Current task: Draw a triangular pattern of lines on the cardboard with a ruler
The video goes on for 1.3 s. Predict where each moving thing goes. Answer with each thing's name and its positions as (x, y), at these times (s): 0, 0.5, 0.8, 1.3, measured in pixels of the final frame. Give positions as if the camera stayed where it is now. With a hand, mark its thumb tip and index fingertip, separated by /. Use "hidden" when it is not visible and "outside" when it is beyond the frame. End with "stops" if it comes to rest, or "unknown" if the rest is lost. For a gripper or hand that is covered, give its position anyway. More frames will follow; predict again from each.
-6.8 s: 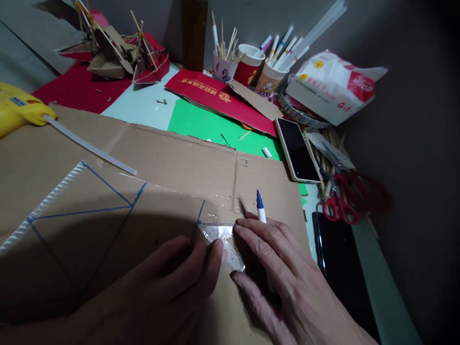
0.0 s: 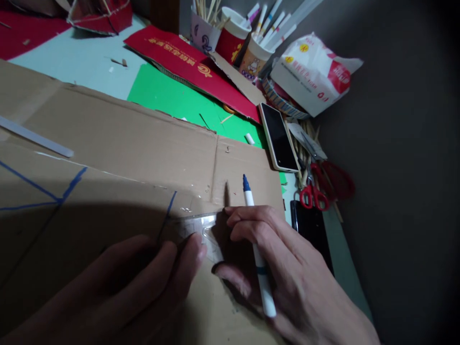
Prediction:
clear plastic triangle ruler: (204, 233) (213, 232) (213, 232) (206, 238)
white marker with blue tip: (257, 247) (271, 227) (271, 230) hidden
left hand: (175, 313)/(200, 275) (177, 318)/(207, 285) (163, 316)/(201, 278) (169, 300)/(197, 263)
right hand: (215, 266)/(225, 246) (244, 245)/(250, 236) (251, 241)/(250, 237) unknown

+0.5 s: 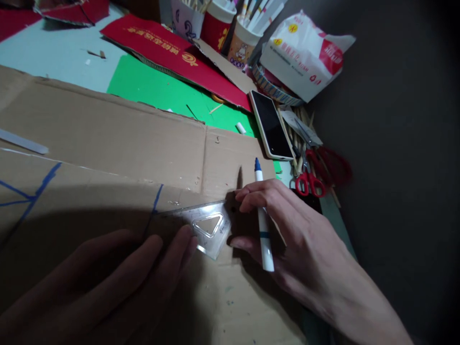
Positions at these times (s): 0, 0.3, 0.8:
clear plastic triangle ruler: (207, 225) (207, 225) (199, 231)
left hand: (176, 313)/(205, 279) (161, 312)/(197, 271) (163, 295)/(190, 257)

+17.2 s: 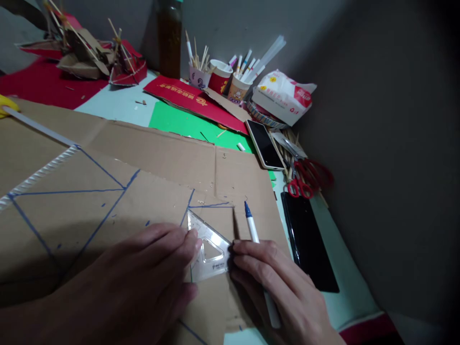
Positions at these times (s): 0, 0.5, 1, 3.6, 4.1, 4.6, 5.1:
clear plastic triangle ruler: (208, 250) (207, 249) (207, 250) (206, 249) (205, 252) (201, 249) (198, 247)
white marker with blue tip: (261, 265) (258, 264) (301, 264) (373, 264) (350, 256) (380, 252) (290, 216)
left hand: (191, 275)/(206, 259) (188, 274)/(204, 260) (191, 272)/(208, 255) (181, 275)/(202, 257) (179, 300)/(194, 274) unknown
right hand: (246, 271)/(229, 265) (256, 289)/(229, 268) (275, 261)/(254, 256) (333, 230)/(337, 276) (327, 224)/(321, 271) (391, 224)/(360, 262) (268, 206)/(267, 219)

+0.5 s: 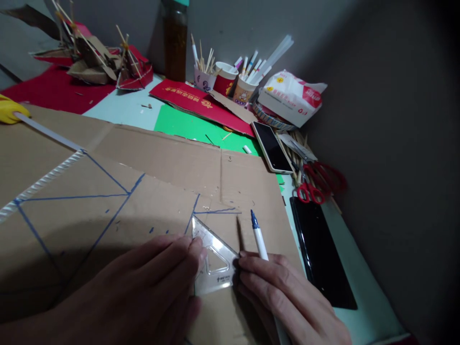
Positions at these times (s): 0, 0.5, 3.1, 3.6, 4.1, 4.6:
clear plastic triangle ruler: (213, 260) (212, 260) (212, 259) (210, 260) (206, 257) (203, 255)
white marker with blue tip: (268, 278) (320, 284) (408, 289) (378, 278) (415, 275) (306, 229)
left hand: (193, 287)/(210, 271) (196, 283)/(213, 265) (186, 287)/(207, 267) (183, 312)/(199, 285) unknown
right hand: (268, 308)/(236, 280) (288, 278)/(266, 271) (355, 245)/(363, 301) (347, 238)/(342, 292) (426, 241)/(392, 286) (281, 216)/(280, 231)

